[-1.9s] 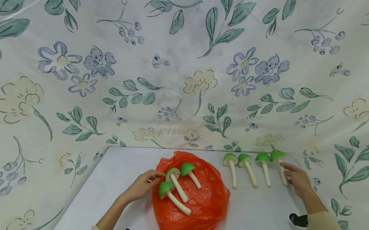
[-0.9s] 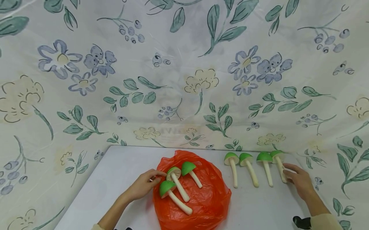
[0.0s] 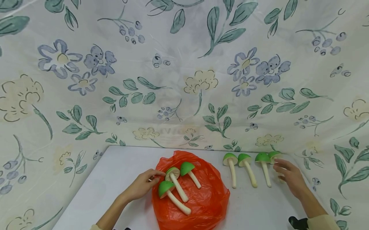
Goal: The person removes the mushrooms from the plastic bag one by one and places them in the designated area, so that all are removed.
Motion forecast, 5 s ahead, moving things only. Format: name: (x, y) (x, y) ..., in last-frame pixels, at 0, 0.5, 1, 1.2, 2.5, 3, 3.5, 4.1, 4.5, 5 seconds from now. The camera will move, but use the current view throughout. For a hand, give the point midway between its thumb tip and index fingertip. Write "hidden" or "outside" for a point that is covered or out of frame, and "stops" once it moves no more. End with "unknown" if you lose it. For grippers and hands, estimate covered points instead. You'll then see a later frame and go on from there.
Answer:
short green-capped toy mushroom: (190, 174) (190, 174) (190, 174) (190, 174) (190, 174) (190, 174) (193, 174) (193, 174) (197, 174) (213, 169)
right hand: (263, 161) (242, 158) (217, 161) (209, 164) (188, 176) (185, 181) (187, 177) (189, 179) (193, 179) (209, 174)

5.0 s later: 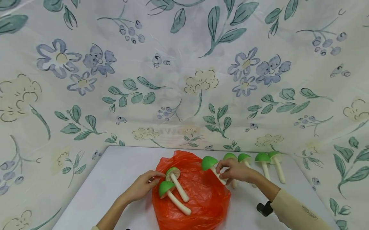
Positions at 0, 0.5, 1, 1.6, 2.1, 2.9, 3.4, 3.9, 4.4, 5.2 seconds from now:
short green-capped toy mushroom: (213, 169) (233, 169) (261, 171) (271, 174) (257, 188) (252, 191) (249, 190) stops
right hand: (209, 174) (227, 175) (252, 176) (261, 179) (251, 194) (245, 197) (248, 197) (236, 188) (229, 184) (243, 192)

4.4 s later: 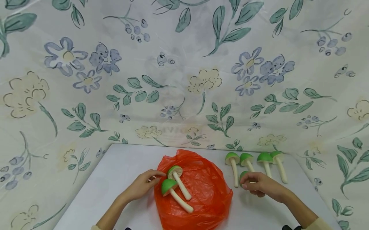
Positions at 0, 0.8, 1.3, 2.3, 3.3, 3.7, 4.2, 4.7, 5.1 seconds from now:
right hand: (231, 183) (245, 191) (244, 189) (243, 194) (188, 178) (179, 180) (173, 182) (174, 186) (178, 182)

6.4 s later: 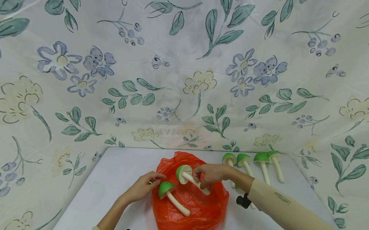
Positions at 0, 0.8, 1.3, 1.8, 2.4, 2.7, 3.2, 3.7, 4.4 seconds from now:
green-capped toy mushroom: (191, 179) (222, 177) (249, 172) (261, 177) (265, 184) stops
right hand: (190, 184) (223, 184) (252, 182) (262, 186) (264, 193) (266, 195) (265, 195) (264, 188) (235, 186)

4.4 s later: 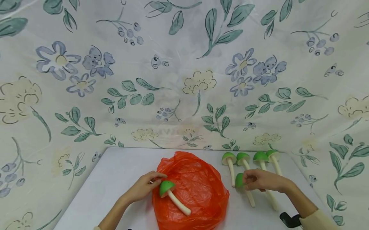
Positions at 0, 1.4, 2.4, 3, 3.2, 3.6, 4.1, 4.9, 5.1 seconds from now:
green-capped toy mushroom: (173, 196) (173, 196) (173, 196) (173, 196) (175, 197) (176, 196) (187, 190) (217, 186) (223, 186)
right hand: (235, 185) (187, 189) (171, 200) (171, 202) (174, 200) (176, 200) (188, 195) (219, 194) (225, 194)

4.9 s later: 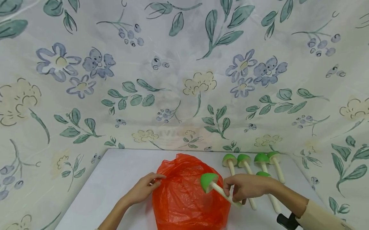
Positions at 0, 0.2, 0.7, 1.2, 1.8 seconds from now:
green-capped toy mushroom: (218, 188) (224, 188) (248, 177) (276, 169) (283, 181)
right hand: (220, 196) (226, 196) (248, 187) (271, 180) (280, 191)

